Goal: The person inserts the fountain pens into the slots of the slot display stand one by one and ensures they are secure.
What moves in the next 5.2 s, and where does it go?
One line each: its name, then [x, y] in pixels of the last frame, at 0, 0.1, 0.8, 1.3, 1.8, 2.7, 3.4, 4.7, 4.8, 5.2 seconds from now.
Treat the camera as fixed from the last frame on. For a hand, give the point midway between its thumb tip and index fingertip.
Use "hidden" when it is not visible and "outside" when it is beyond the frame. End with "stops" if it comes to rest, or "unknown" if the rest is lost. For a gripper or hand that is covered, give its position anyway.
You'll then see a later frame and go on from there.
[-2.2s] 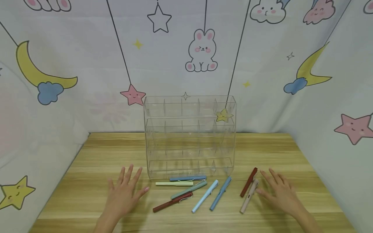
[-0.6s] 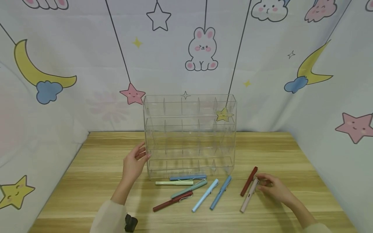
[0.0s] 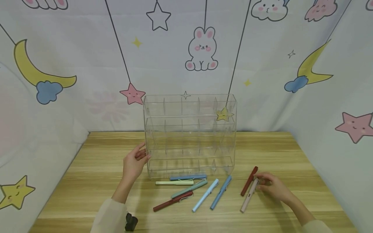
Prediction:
pale pink fountain pen: [249, 195] [250, 195] [248, 195] [249, 194] [251, 194] [245, 186] [222, 166] [174, 165] [172, 166] [166, 168]
right hand: [251, 180] [250, 180] [250, 185] [252, 189] [254, 190] [252, 178] [231, 160] [178, 160] [175, 161] [170, 163]

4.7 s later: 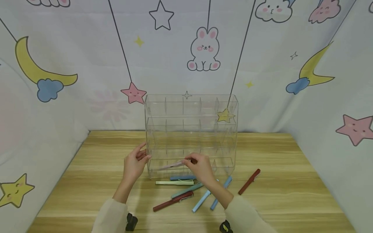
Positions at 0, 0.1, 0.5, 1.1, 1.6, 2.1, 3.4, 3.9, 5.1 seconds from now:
pale pink fountain pen: [174, 165] [172, 166] [166, 168] stops
right hand: [179, 160] [176, 161] [170, 163] [169, 165] [173, 165] [174, 165] [242, 175] [250, 175] [253, 185]

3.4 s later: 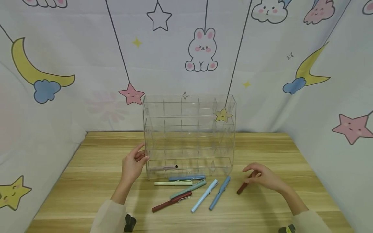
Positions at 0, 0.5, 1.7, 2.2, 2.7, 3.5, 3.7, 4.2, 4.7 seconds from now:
dark red fountain pen: [248, 182] [248, 182] [251, 187] [251, 188] [250, 186] [253, 185] [253, 185] [255, 180] [244, 171]
right hand: [240, 175] [248, 175] [251, 185] [253, 187] [255, 185] [257, 182] [257, 183] [260, 176] [251, 168]

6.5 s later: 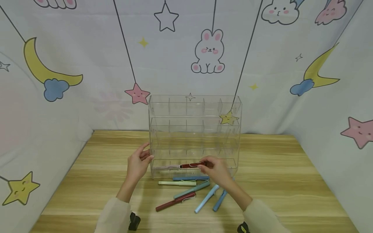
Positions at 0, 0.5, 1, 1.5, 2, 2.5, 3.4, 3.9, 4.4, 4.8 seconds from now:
right hand: [195, 164] [188, 165] [188, 165] [191, 165] [191, 165] [201, 169] [226, 185] [226, 187] [230, 191] [230, 193]

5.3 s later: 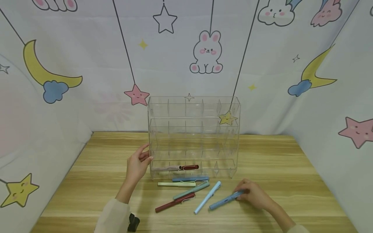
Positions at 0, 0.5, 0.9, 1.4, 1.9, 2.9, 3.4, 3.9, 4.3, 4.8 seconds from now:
medium blue fountain pen: [227, 200] [231, 182] [223, 170] [213, 168] [206, 167] stops
right hand: [231, 193] [236, 181] [229, 172] [217, 168] [207, 167] [207, 166] [208, 166] [211, 172] [211, 185] [209, 187]

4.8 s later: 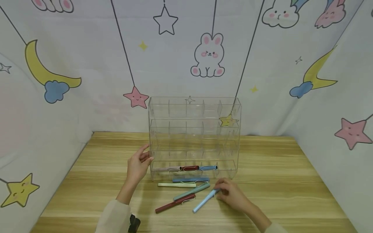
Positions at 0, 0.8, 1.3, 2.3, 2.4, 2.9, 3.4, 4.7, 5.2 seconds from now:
light blue fountain pen: [206, 200] [211, 199] [213, 198] [236, 174] [236, 172] [230, 169] [226, 167] [223, 166] [222, 166]
right hand: [211, 192] [215, 194] [217, 196] [240, 177] [240, 175] [234, 172] [228, 169] [221, 165] [226, 166]

